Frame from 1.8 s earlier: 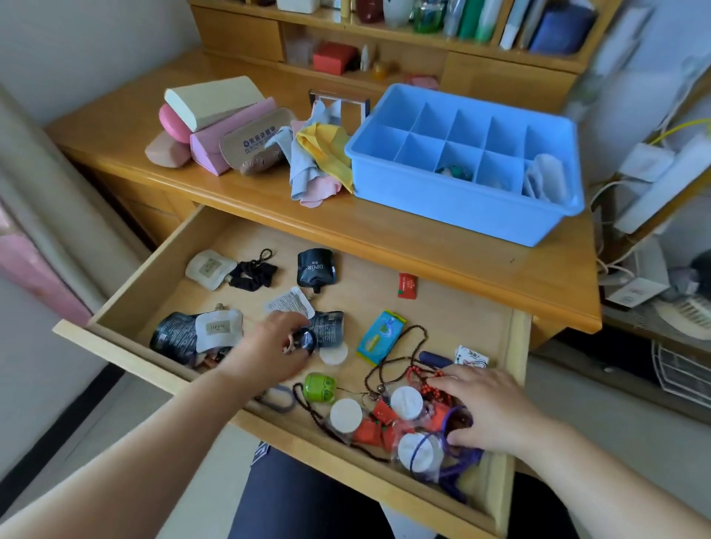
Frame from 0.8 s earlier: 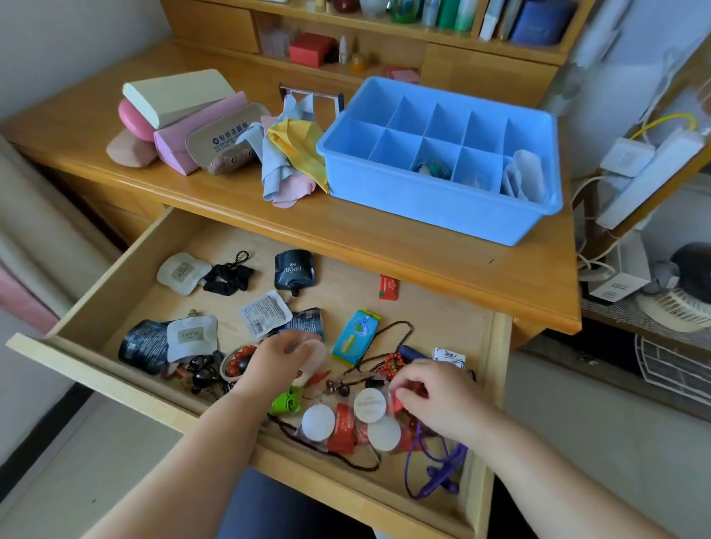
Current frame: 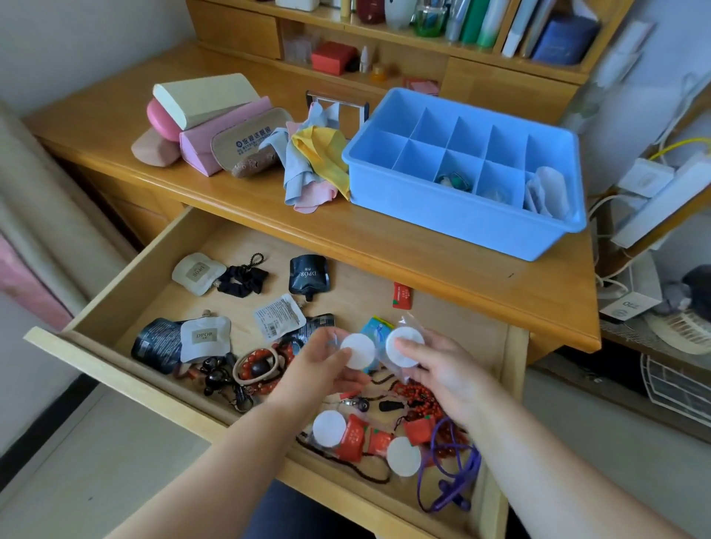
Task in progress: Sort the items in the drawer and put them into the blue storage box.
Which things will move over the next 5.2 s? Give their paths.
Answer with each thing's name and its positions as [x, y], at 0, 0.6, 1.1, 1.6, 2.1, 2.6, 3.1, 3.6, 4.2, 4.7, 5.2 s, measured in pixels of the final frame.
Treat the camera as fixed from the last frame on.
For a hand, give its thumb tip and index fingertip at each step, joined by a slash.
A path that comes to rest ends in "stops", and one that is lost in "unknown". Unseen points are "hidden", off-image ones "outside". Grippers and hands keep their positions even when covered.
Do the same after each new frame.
purple earphones: [451, 472] [451, 472] [456, 408] [459, 354] [412, 316] [454, 235] [492, 358] [465, 338] [465, 240] hidden [520, 221]
wrapped white round disc: [357, 351] [363, 377] [349, 391] stops
wrapped white round disc: [404, 347] hidden hidden [368, 435] stops
left hand: [346, 348]/[350, 342] [352, 373]/[356, 362] [444, 412]/[454, 403] [396, 278]/[417, 285] [347, 283]/[372, 281] [313, 262]/[391, 277] [405, 408]/[413, 391] [265, 233]/[278, 240] [277, 314]/[278, 345] [396, 302]/[381, 247] [356, 250]/[362, 253]
right hand: [391, 342]/[388, 330] [426, 388]/[408, 390] [443, 377]/[436, 367] [425, 374]/[399, 359] [466, 317]/[431, 338] [537, 193]/[480, 216] [496, 272]/[474, 252] [457, 341]/[468, 330] [564, 141]/[565, 173] outside [673, 113]/[678, 178]

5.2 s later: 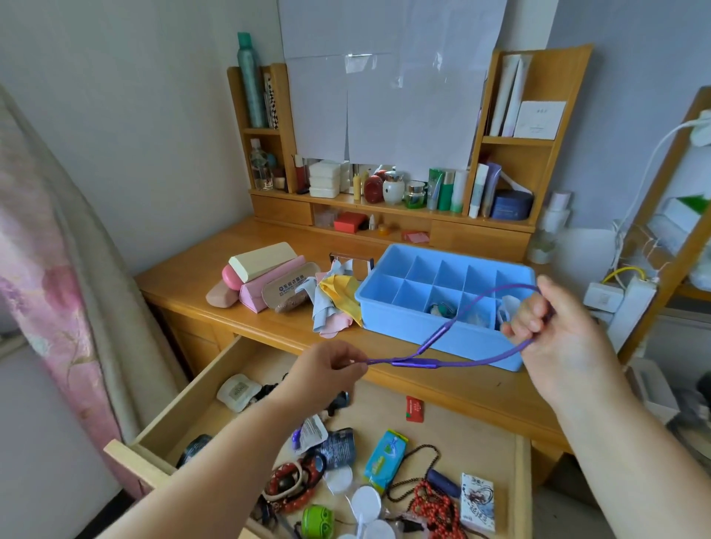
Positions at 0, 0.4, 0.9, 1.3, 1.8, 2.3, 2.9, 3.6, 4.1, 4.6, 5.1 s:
purple earphones: [439, 345] [415, 387] [383, 391] [434, 381] [418, 370] [393, 393] [398, 373] [421, 288] [420, 309] [412, 303] [411, 301]
left hand: [363, 365]/[368, 367] [371, 327]/[383, 344] [398, 320]/[410, 342] [389, 335]/[397, 347] [449, 400]/[430, 362] [414, 361]/[415, 378] [400, 327]/[411, 342] [411, 262]/[416, 279] [410, 276]/[411, 280] [413, 288]/[415, 293] [400, 290]/[412, 292]
right hand: [536, 276]/[543, 313] [491, 379]/[488, 412] [397, 375]/[396, 333] [424, 336]/[403, 349] [421, 314]/[410, 322] [434, 372]/[431, 379] [384, 365]/[380, 349] [400, 297]/[402, 294] [402, 302]/[406, 302] [402, 301]/[407, 298] [409, 302]/[406, 308]

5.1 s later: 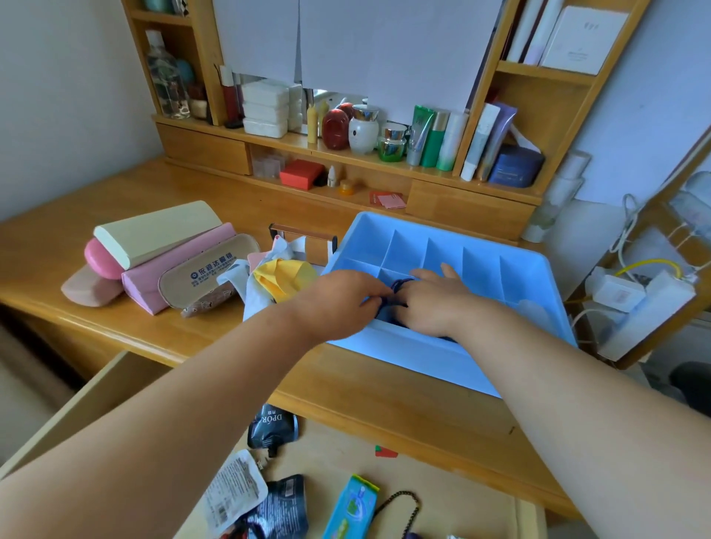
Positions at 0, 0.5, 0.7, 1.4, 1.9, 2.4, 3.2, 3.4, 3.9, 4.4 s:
purple earphones: [391, 302] [413, 294] [414, 294] [401, 297] [399, 301] [402, 297] [391, 308] stops
left hand: [378, 290]/[393, 291] [412, 310]/[393, 334] [421, 309]/[404, 325] [398, 303]/[399, 277] [402, 309]/[389, 328] [377, 311]/[391, 303] [350, 345]/[370, 327] [349, 345]/[370, 329] [350, 347]/[371, 330] [277, 437]/[297, 421]
right hand: [387, 303]/[380, 307] [419, 294]/[402, 306] [425, 273]/[410, 271] [423, 297]/[395, 304] [407, 299]/[389, 303] [428, 286]/[410, 275] [398, 307]/[376, 305] [380, 314]/[369, 320] [384, 301]/[387, 291] [394, 385]/[393, 398]

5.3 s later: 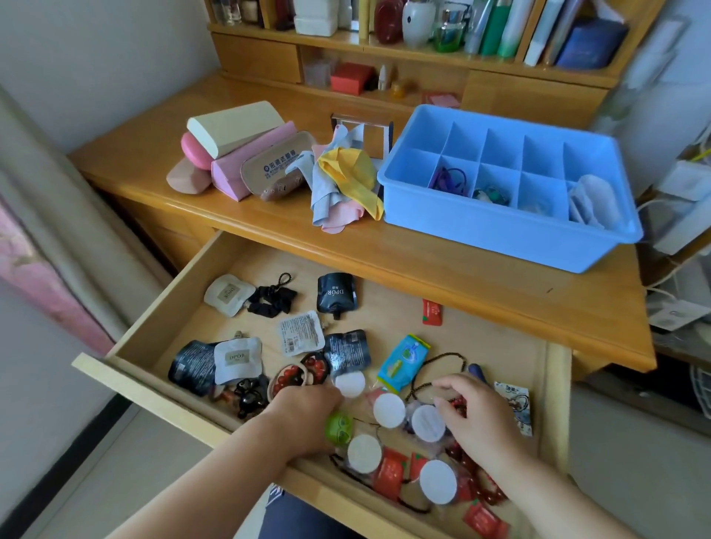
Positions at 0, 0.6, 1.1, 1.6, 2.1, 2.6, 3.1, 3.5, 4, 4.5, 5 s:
small green container: [339, 428] [478, 135] hidden hidden hidden hidden hidden hidden hidden hidden hidden
small navy blue stick: [477, 373] [477, 373] [477, 373] [472, 374] [468, 374] [454, 464] [477, 464] [472, 444] [440, 419] [436, 418] [443, 412]
black spout pouch with label: [193, 366] [193, 366] [193, 366] [193, 366] [193, 366] [193, 366] [193, 366] [193, 366] [193, 366] [193, 366] [218, 368]
white pouch with beige label: [238, 360] [238, 360] [238, 360] [238, 360] [238, 360] [238, 360] [238, 360] [238, 360] [226, 356] [239, 346] [243, 326]
left hand: [338, 436]/[338, 402] [322, 350]/[329, 336] [318, 354]/[327, 342] [337, 392]/[352, 377] [334, 372]/[348, 349] [344, 375]/[366, 377] [347, 384]/[374, 358] [320, 381]/[297, 339] [268, 375]/[286, 348] [234, 334]/[241, 325] [230, 373]/[208, 332]
right hand: [437, 399]/[431, 384] [463, 146]/[476, 111] [427, 188]/[434, 201] [414, 333]/[406, 325] [466, 373]/[465, 358] [435, 467]/[415, 451] [460, 470]/[443, 446] [444, 441]/[444, 430] [421, 429]/[418, 423] [422, 435]/[418, 432] [430, 426]/[423, 423]

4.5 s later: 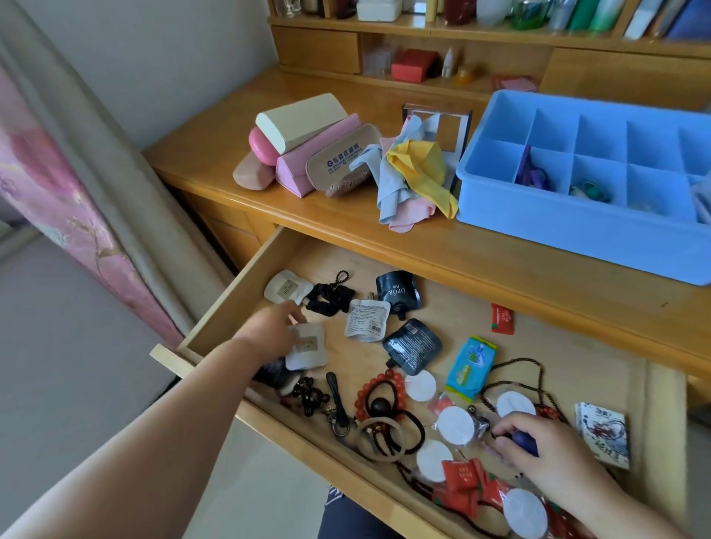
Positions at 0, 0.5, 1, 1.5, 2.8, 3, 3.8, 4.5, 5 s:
small navy blue stick: [524, 442] [533, 437] hidden hidden [579, 214] [577, 114] hidden hidden hidden
black spout pouch with label: [270, 372] [280, 364] [282, 329] [265, 340] stops
white pouch with beige label: [306, 346] [314, 334] stops
wrapped white round disc: [524, 513] [524, 513] [524, 513] [524, 513] hidden hidden [526, 515] [557, 462] [541, 508]
black hair tie: [403, 432] [403, 432] [403, 432] [403, 432] hidden hidden [415, 434] [407, 388] [431, 365]
small white illustrated packet: [603, 435] [603, 435] [586, 415] [603, 506] [586, 420] stops
left hand: [296, 330]/[302, 322] [292, 369]/[269, 326] [278, 311]/[278, 315] [393, 359]/[396, 311] [396, 350]/[409, 338] [401, 353]/[412, 342] [407, 420]/[411, 401] [392, 376]/[393, 384] [450, 408]/[456, 394]
right hand: [497, 454]/[495, 452] [507, 445]/[501, 442] [561, 419]/[557, 382] [556, 471]/[588, 460] [564, 223]/[549, 206] [566, 121]/[563, 106] [496, 505]/[469, 435] [542, 446]/[533, 433] [549, 407]/[537, 392]

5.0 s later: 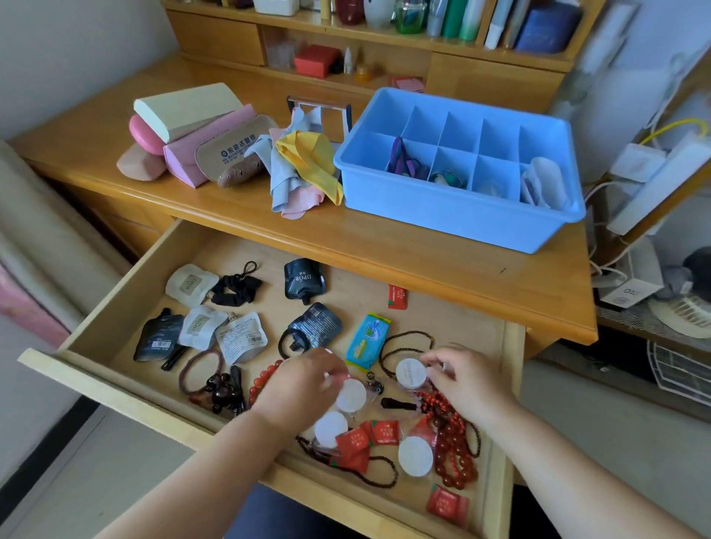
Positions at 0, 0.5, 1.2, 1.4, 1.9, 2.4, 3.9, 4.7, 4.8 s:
blue storage box with dividers: [459, 168] [459, 168] [460, 168] [473, 172] [467, 188] stops
dark spout pouch with small print: [314, 327] [314, 327] [314, 327] [314, 327] [314, 327] [314, 327] [403, 199] [399, 216] [397, 215]
dark spout pouch with white logo: [303, 279] [303, 279] [303, 279] [303, 279] [303, 279] [303, 279] [303, 279] [281, 306] [290, 279]
wrapped white round disc: [351, 396] [343, 392] [323, 301] [319, 314] [336, 374] [347, 408] stops
wrapped white round disc: [411, 373] [415, 370] [420, 220] [443, 225] [490, 237] [402, 416] hidden hidden hidden
left hand: [342, 378]/[348, 366] [352, 397]/[349, 377] [321, 292]/[316, 305] [319, 306]/[319, 317] [328, 368]/[331, 367] [338, 352]/[340, 354] [229, 313]/[231, 302] [287, 304]/[281, 290] [292, 271]/[297, 259]
right hand: [425, 367]/[416, 356] [416, 372]/[434, 374] [421, 209]/[425, 206] [446, 220]/[451, 220] [486, 230]/[489, 237] [394, 415]/[418, 410] [399, 184]/[419, 185] [402, 205]/[384, 180] [401, 204]/[383, 177]

